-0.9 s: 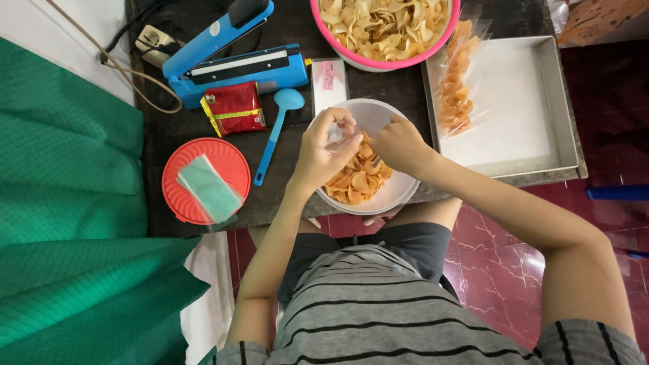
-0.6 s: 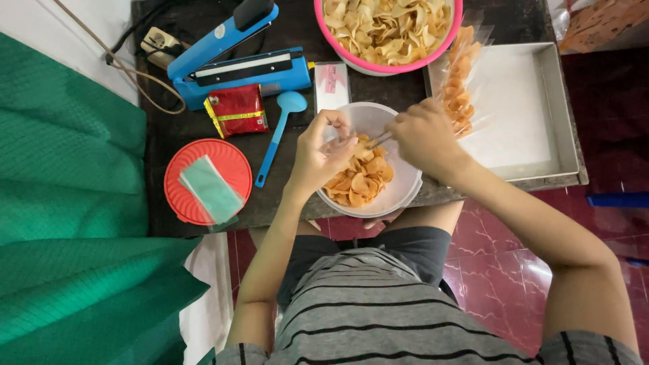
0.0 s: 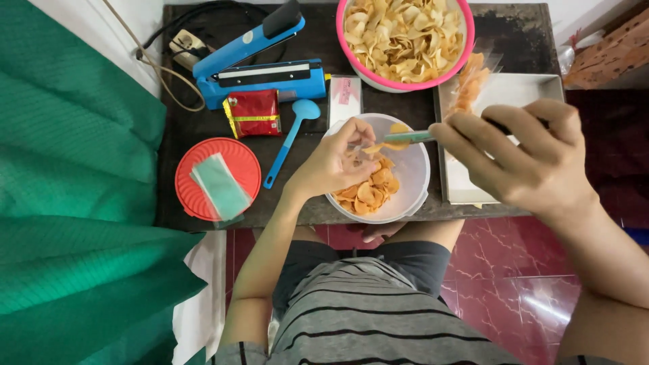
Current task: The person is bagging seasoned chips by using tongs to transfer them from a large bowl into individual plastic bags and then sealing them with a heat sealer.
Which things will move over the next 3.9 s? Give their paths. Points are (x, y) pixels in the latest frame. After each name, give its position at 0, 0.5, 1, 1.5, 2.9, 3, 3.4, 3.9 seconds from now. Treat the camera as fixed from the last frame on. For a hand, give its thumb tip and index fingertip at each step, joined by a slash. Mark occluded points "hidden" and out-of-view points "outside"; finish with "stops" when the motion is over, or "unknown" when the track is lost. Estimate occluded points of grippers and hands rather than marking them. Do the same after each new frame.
metal tongs with black grip: (431, 135) (393, 148) (387, 149) (387, 136) (403, 153) (400, 141) (407, 123) hidden
small clear plastic bag: (359, 155) (358, 159) (361, 157) (361, 155) (359, 165) (360, 165) (345, 152) (352, 153)
small bunch of orange seasoned chips: (391, 140) (371, 153) (369, 156) (363, 151) (364, 164) (361, 166) (346, 155) (350, 155)
left hand: (373, 168)/(371, 143) (370, 170)/(371, 144) (371, 169)/(372, 141) (373, 165)/(371, 135) (385, 171)/(377, 154) (384, 170)/(374, 155) (366, 147)/(356, 143) (369, 149)/(361, 145)
right hand: (460, 112)/(442, 118) (436, 133)/(404, 127) (426, 133)/(400, 128) (430, 126)/(390, 117) (383, 158)/(399, 141) (382, 154)/(395, 137) (423, 136)/(413, 128) (377, 174)/(378, 175)

